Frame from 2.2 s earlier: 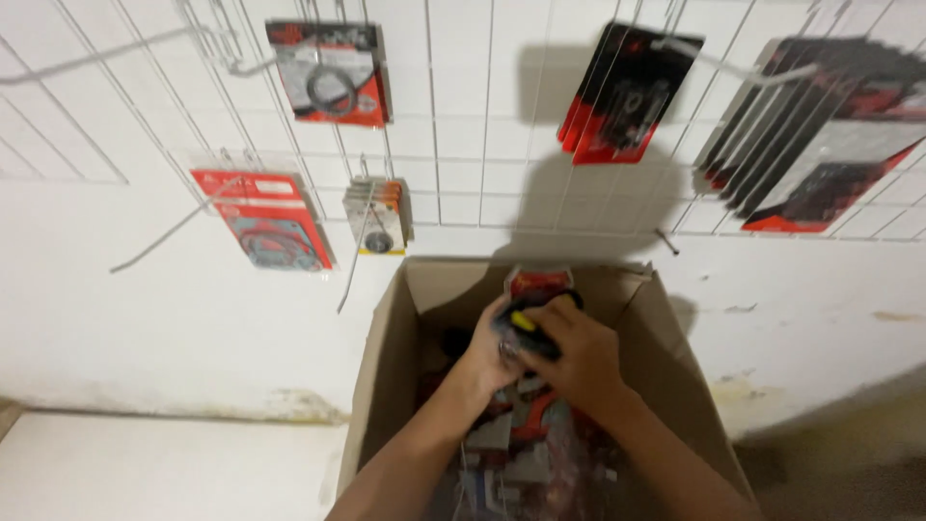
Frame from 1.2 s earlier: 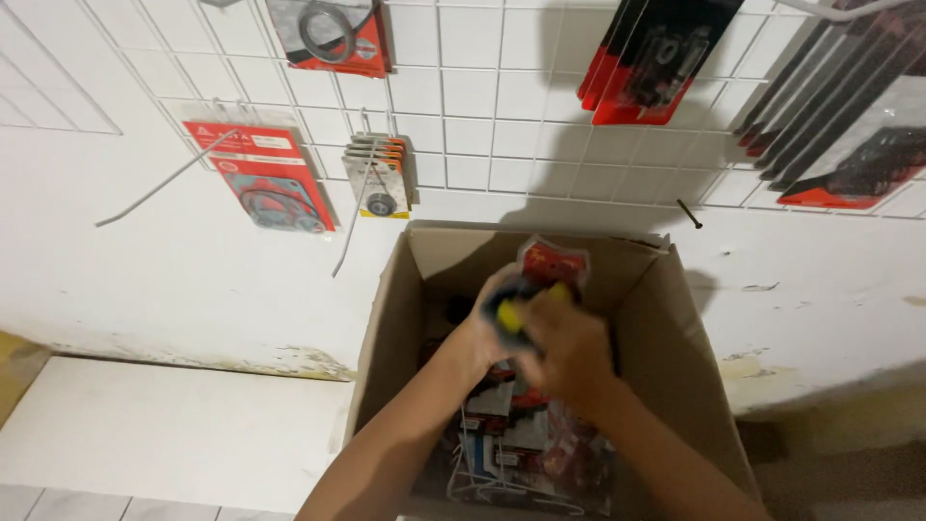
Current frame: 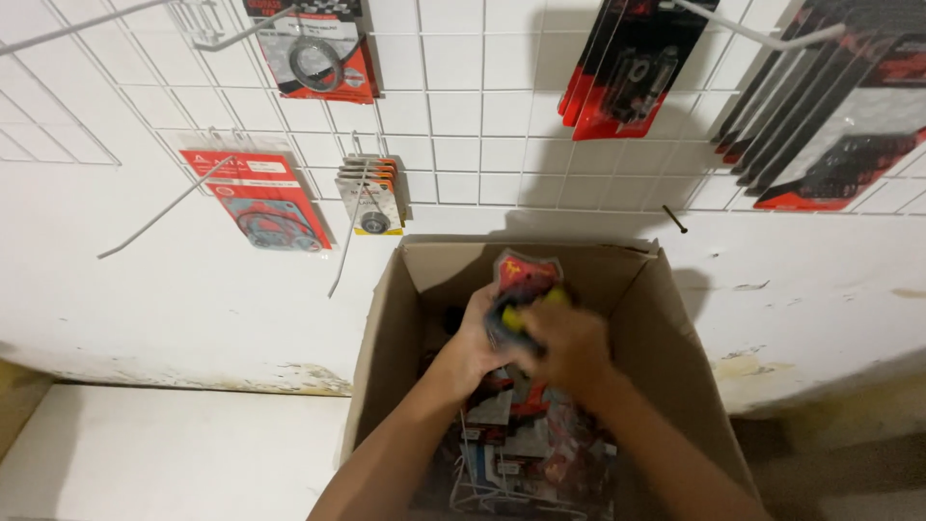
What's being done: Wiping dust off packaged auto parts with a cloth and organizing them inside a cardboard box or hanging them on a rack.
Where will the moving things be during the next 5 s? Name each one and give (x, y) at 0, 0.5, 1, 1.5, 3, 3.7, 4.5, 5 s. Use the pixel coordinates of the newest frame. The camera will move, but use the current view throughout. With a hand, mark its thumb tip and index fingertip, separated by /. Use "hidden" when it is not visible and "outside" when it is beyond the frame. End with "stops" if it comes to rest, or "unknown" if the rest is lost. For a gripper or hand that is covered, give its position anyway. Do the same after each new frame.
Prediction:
dark gray and yellow cloth: (521, 318) (556, 276) (545, 256) (567, 273) (538, 320) (547, 307) (555, 299) (583, 278)
red and clear plastic auto parts packets: (525, 292) (527, 299) (532, 297) (530, 295) (552, 293) (532, 322) (538, 291) (541, 304)
left hand: (515, 283)/(522, 298) (524, 275)/(513, 295) (559, 327)/(556, 284) (535, 277)/(526, 260) (528, 260)/(544, 273) (546, 256)/(557, 266) (525, 250)/(534, 263) (505, 246)/(546, 250)
right hand: (509, 342)/(521, 311) (530, 298)/(554, 282) (524, 284)/(544, 267) (517, 293)/(557, 263) (516, 358)/(531, 329) (531, 327)/(548, 306) (534, 330)/(553, 303) (568, 285)/(582, 272)

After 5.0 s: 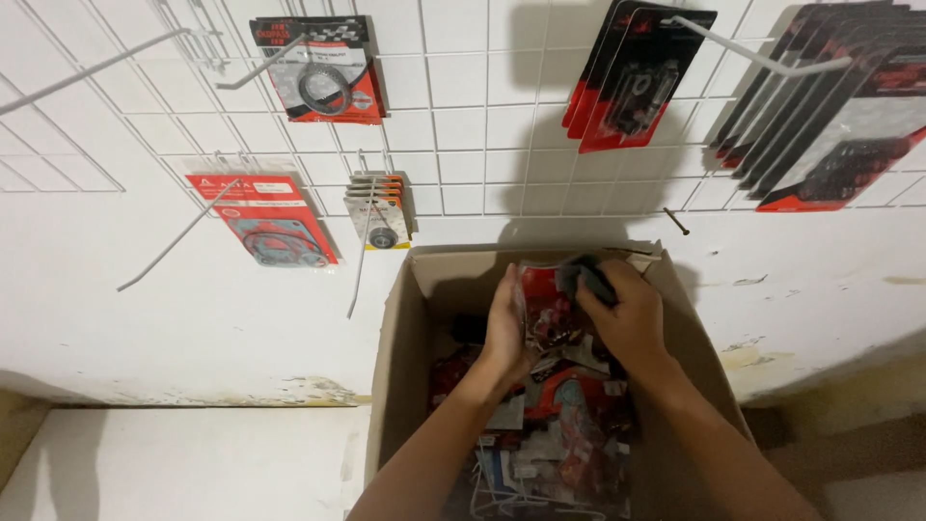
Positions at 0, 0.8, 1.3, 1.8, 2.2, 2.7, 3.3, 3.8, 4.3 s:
dark gray and yellow cloth: (587, 281) (546, 333) (537, 336) (555, 320) (548, 322) (576, 303) (600, 283) (562, 313) (557, 307)
red and clear plastic auto parts packets: (548, 308) (530, 293) (523, 289) (509, 290) (504, 279) (512, 278) (558, 318) (545, 322) (545, 317)
left hand: (512, 253)/(551, 254) (486, 255)/(530, 260) (480, 261)/(518, 260) (466, 266)/(508, 256) (456, 263)/(482, 242) (467, 249)/(514, 241) (541, 274)/(556, 281) (533, 275)/(547, 274) (530, 277)/(541, 276)
right hand: (573, 288)/(587, 275) (530, 366)/(543, 341) (518, 371)/(536, 341) (534, 343)/(543, 318) (532, 340)/(542, 318) (552, 326)/(568, 304) (567, 313)/(583, 297) (536, 339)/(556, 313) (537, 339)/(553, 311)

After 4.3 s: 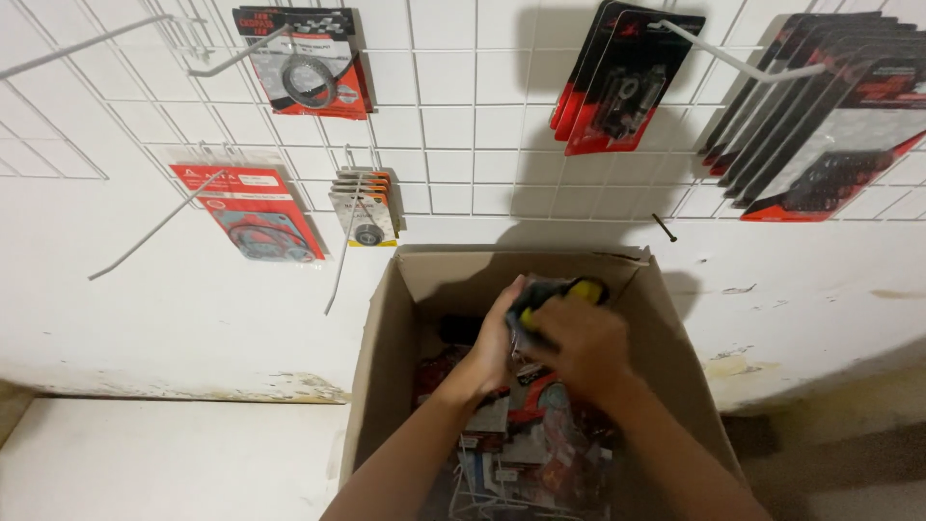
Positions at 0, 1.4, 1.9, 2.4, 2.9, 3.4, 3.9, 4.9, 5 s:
dark gray and yellow cloth: (544, 308) (588, 270) (549, 310) (551, 299) (568, 286) (587, 270) (580, 291) (572, 288) (593, 272)
red and clear plastic auto parts packets: (532, 318) (545, 312) (541, 314) (539, 317) (541, 318) (551, 317) (552, 325) (548, 323) (560, 319)
left hand: (517, 278)/(529, 278) (528, 272)/(551, 298) (523, 271)/(544, 281) (524, 256)/(542, 267) (525, 263)/(545, 265) (527, 268)/(549, 267) (528, 269)/(559, 273) (535, 278)/(555, 280) (539, 272)/(562, 273)
right hand: (523, 340)/(539, 312) (554, 287)/(578, 277) (520, 332)/(544, 311) (534, 319)/(549, 295) (547, 305)/(561, 288) (558, 290)/(578, 274) (552, 317)/(572, 292) (542, 318)/(567, 295) (563, 286)/(589, 274)

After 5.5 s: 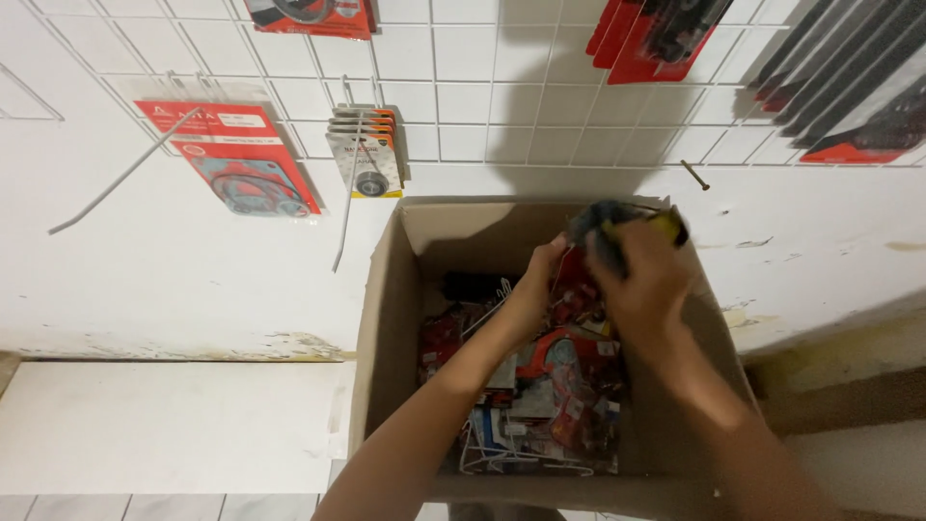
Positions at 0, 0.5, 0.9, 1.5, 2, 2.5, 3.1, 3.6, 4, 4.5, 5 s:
dark gray and yellow cloth: (611, 232) (576, 257) (583, 260) (605, 241) (587, 258) (568, 280) (612, 254) (597, 258) (561, 277) (534, 313) (554, 287)
red and clear plastic auto parts packets: (574, 279) (560, 300) (565, 304) (558, 274) (553, 286) (557, 280) (554, 252) (552, 268) (533, 269) (547, 264) (537, 269)
left hand: (557, 232)/(571, 236) (565, 241)/(586, 239) (559, 243)/(583, 237) (550, 223)/(569, 221) (557, 231)/(584, 243) (549, 222)/(557, 233) (530, 224)/(533, 227) (533, 225)/(554, 224) (530, 231)/(532, 270) (528, 231)/(527, 263) (528, 231)/(535, 259)
right hand: (579, 250)/(603, 239) (553, 267)/(575, 255) (558, 271)/(581, 254) (561, 272)/(591, 259) (567, 301)/(577, 278) (537, 319)/(568, 293) (600, 270)/(623, 214) (584, 241)/(600, 228) (539, 284)/(544, 254) (522, 335)/(525, 292) (557, 324)/(546, 268)

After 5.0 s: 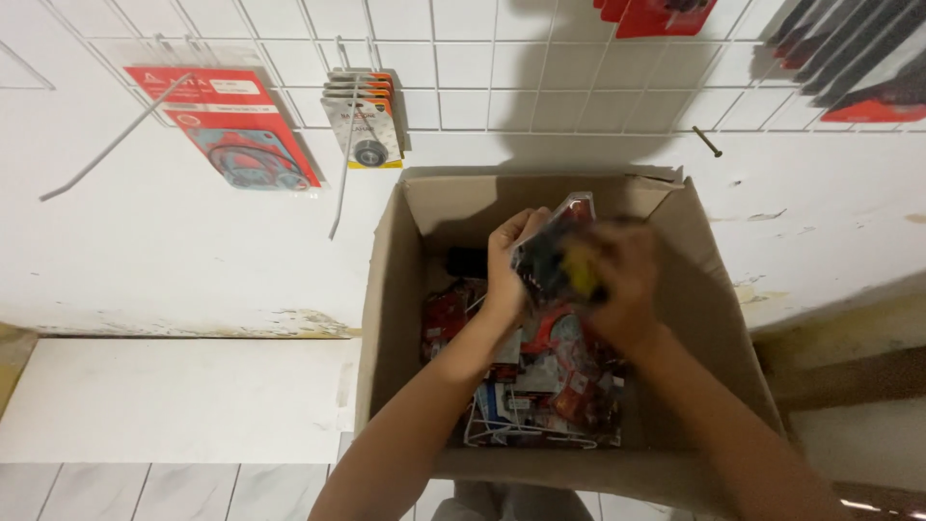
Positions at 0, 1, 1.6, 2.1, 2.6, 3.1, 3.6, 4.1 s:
dark gray and yellow cloth: (567, 265) (572, 257) (542, 291) (572, 249) (622, 216) (556, 278) (545, 283) (601, 236)
left hand: (542, 205)/(548, 235) (546, 217)/(560, 230) (536, 218)/(544, 217) (540, 210)/(549, 225) (548, 208)/(570, 209) (529, 200)/(536, 220) (532, 213)/(537, 226) (549, 219)/(559, 226)
right hand: (570, 304)/(559, 245) (567, 267)/(577, 227) (534, 321)/(541, 258) (561, 270)/(573, 223) (619, 212)/(629, 181) (557, 299)/(565, 251) (539, 318)/(556, 263) (587, 250)/(601, 224)

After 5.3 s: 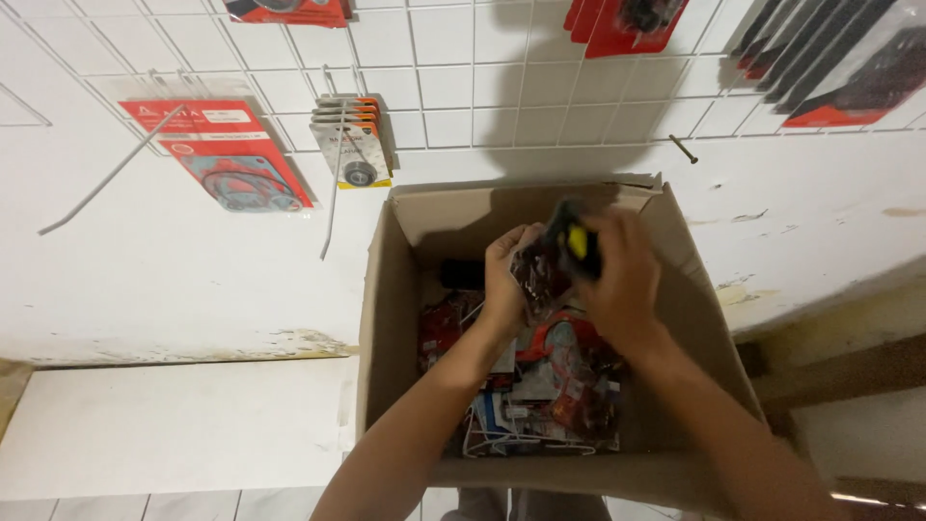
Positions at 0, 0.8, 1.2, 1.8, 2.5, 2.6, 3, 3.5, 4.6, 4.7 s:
dark gray and yellow cloth: (574, 240) (552, 263) (553, 274) (567, 256) (568, 252) (554, 280) (549, 289) (538, 312) (535, 292) (536, 289)
red and clear plastic auto parts packets: (540, 271) (549, 255) (551, 248) (533, 251) (517, 251) (525, 246) (526, 246) (527, 244) (536, 243) (548, 249)
left hand: (535, 222)/(541, 234) (533, 230)/(551, 234) (539, 219)/(549, 227) (513, 215)/(528, 226) (488, 212)/(508, 220) (493, 211)/(514, 216) (510, 214)/(522, 226) (510, 205)/(509, 231) (509, 231)/(529, 227) (517, 260)/(542, 238)
right hand: (570, 263)/(578, 234) (544, 267)/(559, 248) (551, 276)/(562, 255) (557, 283)/(572, 249) (558, 288)/(561, 243) (545, 302)/(554, 259) (544, 298)/(550, 269) (535, 317)/(541, 283) (520, 290)/(533, 269) (523, 284)/(536, 264)

